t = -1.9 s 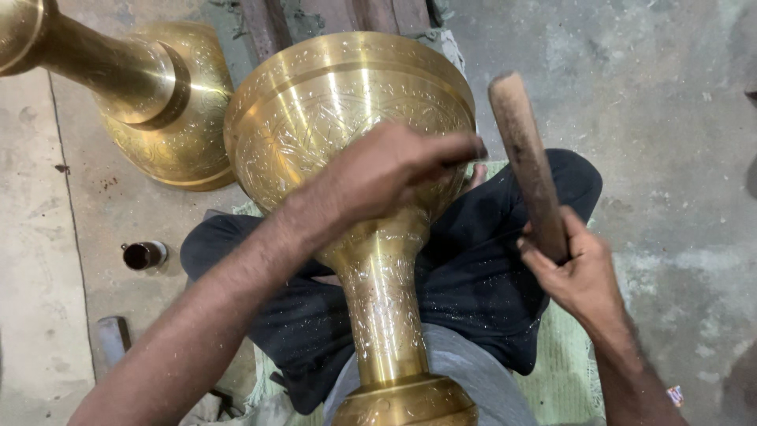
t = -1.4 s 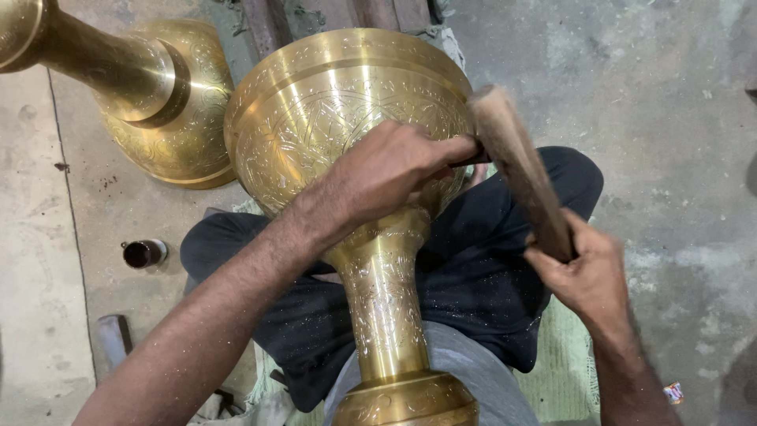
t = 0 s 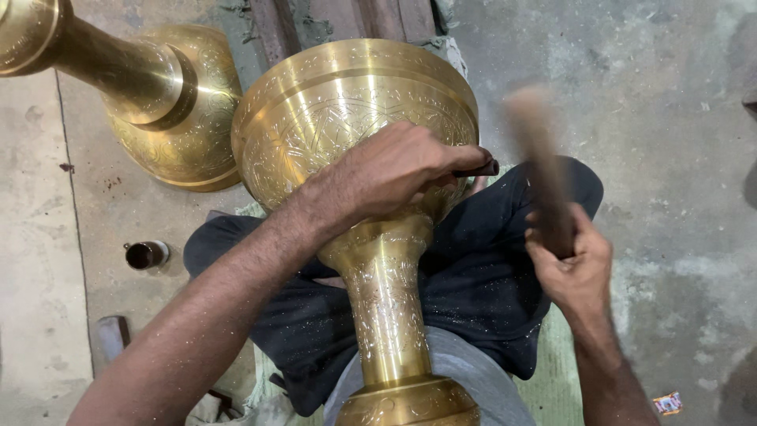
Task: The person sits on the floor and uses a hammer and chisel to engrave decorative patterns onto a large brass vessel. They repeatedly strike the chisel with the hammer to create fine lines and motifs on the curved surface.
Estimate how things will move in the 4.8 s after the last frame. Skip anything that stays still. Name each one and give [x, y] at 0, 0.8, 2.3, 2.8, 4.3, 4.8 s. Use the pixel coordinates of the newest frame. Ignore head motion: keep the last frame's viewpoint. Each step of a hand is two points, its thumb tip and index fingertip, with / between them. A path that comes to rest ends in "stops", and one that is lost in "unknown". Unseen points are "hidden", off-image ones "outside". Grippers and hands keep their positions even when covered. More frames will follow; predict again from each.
wooden mallet stick: [543, 173] [533, 168] [410, 348] [502, 330] [519, 327] [589, 103]
small steel chisel: [475, 170] [471, 162] [319, 350] [455, 357] [328, 342] [228, 196]
left hand: [459, 177]/[479, 162] [459, 167]/[483, 156] [333, 360]/[329, 344] [478, 351]/[461, 321] [350, 349]/[355, 339] [257, 204]/[239, 174]
right hand: [531, 237]/[535, 222] [532, 235]/[537, 223] [458, 348]/[447, 347] [530, 323]/[518, 305] [559, 320]/[550, 304] [532, 209]/[542, 196]

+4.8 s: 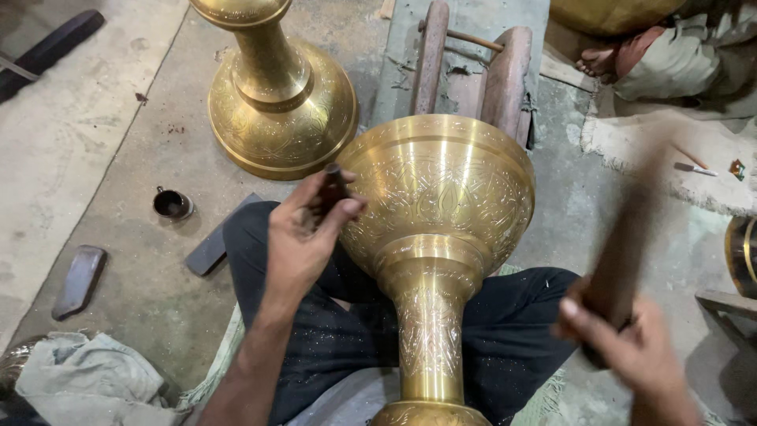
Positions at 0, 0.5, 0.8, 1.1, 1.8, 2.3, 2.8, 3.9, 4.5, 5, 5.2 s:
wooden mallet stick: [627, 243] [544, 201] [515, 180] [476, 174] [441, 187] [460, 174] [413, 186] [397, 198] [428, 196] [432, 203] [438, 198]
small steel chisel: [332, 189] [398, 192] [402, 193] [399, 193] [398, 201] [397, 207] hidden hidden hidden hidden hidden
left hand: [353, 205]/[349, 176] [415, 206]/[413, 177] [412, 205]/[415, 178] [399, 211]/[412, 183] [413, 213]/[412, 196] [415, 215]/[414, 193] [403, 206]/[403, 197] [404, 212]/[408, 204] [405, 216]/[408, 202] [397, 214]/[397, 198] [406, 220]/[407, 208]
right hand: [559, 305]/[565, 299] [579, 262]/[608, 229] [593, 230]/[611, 213] [564, 197]/[569, 182] [535, 191]/[547, 179] [554, 194]/[561, 180] [511, 193]/[512, 183] [511, 190]/[508, 187] [522, 194]/[522, 176] [526, 190]/[528, 181] [538, 194]/[542, 184]

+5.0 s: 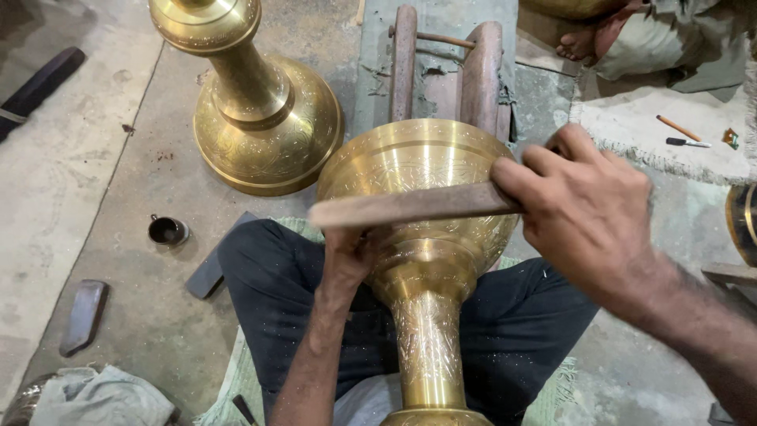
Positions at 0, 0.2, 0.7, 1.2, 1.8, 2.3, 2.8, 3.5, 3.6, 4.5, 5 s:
wooden mallet stick: [419, 206] [425, 200] [416, 216] [553, 195] [547, 259] [623, 197] [573, 194] [552, 239] [564, 225] [586, 248] [557, 235]
small steel chisel: hidden hidden hidden [395, 183] [472, 206] [475, 208] [476, 214] [480, 218] [478, 218] [481, 224] [484, 224]
left hand: [388, 219]/[386, 203] [396, 225]/[395, 213] [387, 227]/[388, 221] [415, 196]/[420, 167] [467, 223]/[483, 195] [464, 221]/[480, 198] [461, 225]/[479, 206] [466, 232]/[482, 208] [466, 233]/[481, 208] [466, 236]/[484, 215] [465, 235]/[483, 218]
right hand: [510, 184]/[510, 175] [523, 187]/[526, 177] [530, 201]/[527, 185] [550, 277]/[566, 249] [541, 325]/[548, 307] [578, 281]/[592, 260] [575, 283]/[585, 265] [572, 307]/[584, 285] [568, 301]/[582, 287] [560, 313]/[574, 298] [559, 309]/[573, 300]

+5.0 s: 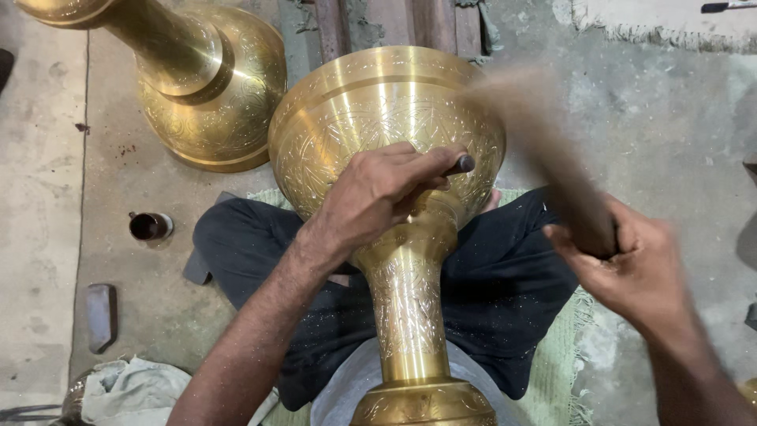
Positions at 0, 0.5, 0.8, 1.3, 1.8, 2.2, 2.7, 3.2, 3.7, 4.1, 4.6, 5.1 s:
wooden mallet stick: [554, 160] [514, 173] [570, 162] [549, 192] [660, 319] [578, 351] [515, 375] [514, 367] [657, 233] [539, 159] [516, 144] [504, 126]
small steel chisel: [458, 166] [459, 167] [460, 167] [460, 178] [314, 259] [339, 364] [375, 341] [375, 305] [304, 148] [407, 135] [410, 141] [409, 147]
left hand: [439, 182]/[455, 159] [438, 182]/[457, 166] [430, 183]/[456, 160] [439, 190]/[462, 172] [353, 246]/[339, 237] [344, 358]/[344, 345] [410, 362]/[401, 332] [402, 315]/[405, 293] [329, 167]/[318, 130] [411, 152]/[414, 121] [398, 153]/[413, 129] [412, 165]/[414, 136]
right hand: [561, 244]/[576, 231] [573, 217]/[579, 192] [585, 223]/[580, 190] [574, 219]/[578, 209] [591, 301]/[605, 285] [528, 425]/[522, 425] [573, 405]/[599, 386] [580, 360]/[532, 343] [581, 251]/[576, 255] [563, 236]/[587, 206] [576, 197]/[579, 151] [569, 198]/[582, 161]

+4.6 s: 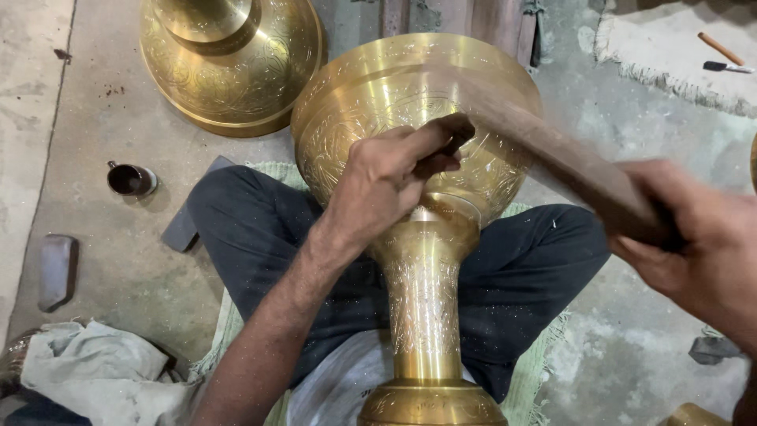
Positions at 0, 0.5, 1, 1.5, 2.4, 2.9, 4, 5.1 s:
wooden mallet stick: [556, 160] [547, 140] [542, 164] [531, 171] [538, 167] [629, 173] [660, 166] [670, 210]
small steel chisel: [455, 138] [455, 144] [460, 161] [447, 159] [458, 160] [461, 162] [460, 170] hidden
left hand: [440, 148]/[463, 127] [454, 163]/[464, 134] [452, 176]/[465, 144] [447, 177]/[458, 150] [440, 172]/[464, 150] [446, 180]/[468, 147] [444, 186]/[465, 158] unknown
right hand: [606, 221]/[618, 177] [600, 222]/[620, 188] [592, 236]/[604, 200] [598, 232]/[614, 204] [570, 243]/[598, 219] [595, 242]/[609, 220] [600, 208]/[615, 190] [563, 246]/[582, 243]

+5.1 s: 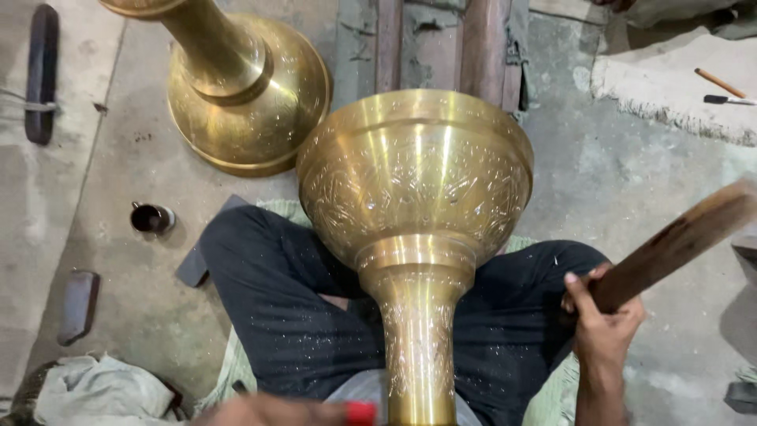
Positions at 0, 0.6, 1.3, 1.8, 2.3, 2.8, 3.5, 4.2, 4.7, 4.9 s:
wooden mallet stick: [674, 246] [586, 389] [575, 336] [585, 243] [552, 189] [516, 172] [493, 199] [463, 199] [486, 196] [475, 204]
small steel chisel: hidden [357, 370] [348, 298] [426, 197] [439, 197] [439, 200] hidden hidden hidden hidden
right hand: [568, 282]/[588, 279] [521, 425]/[499, 419] [514, 390]/[526, 365] [564, 312]/[575, 284] [625, 241]/[629, 211] [614, 218]/[621, 185] [600, 238]/[607, 207] [586, 242]/[588, 205] [597, 235]/[597, 198] [585, 238]/[590, 212]

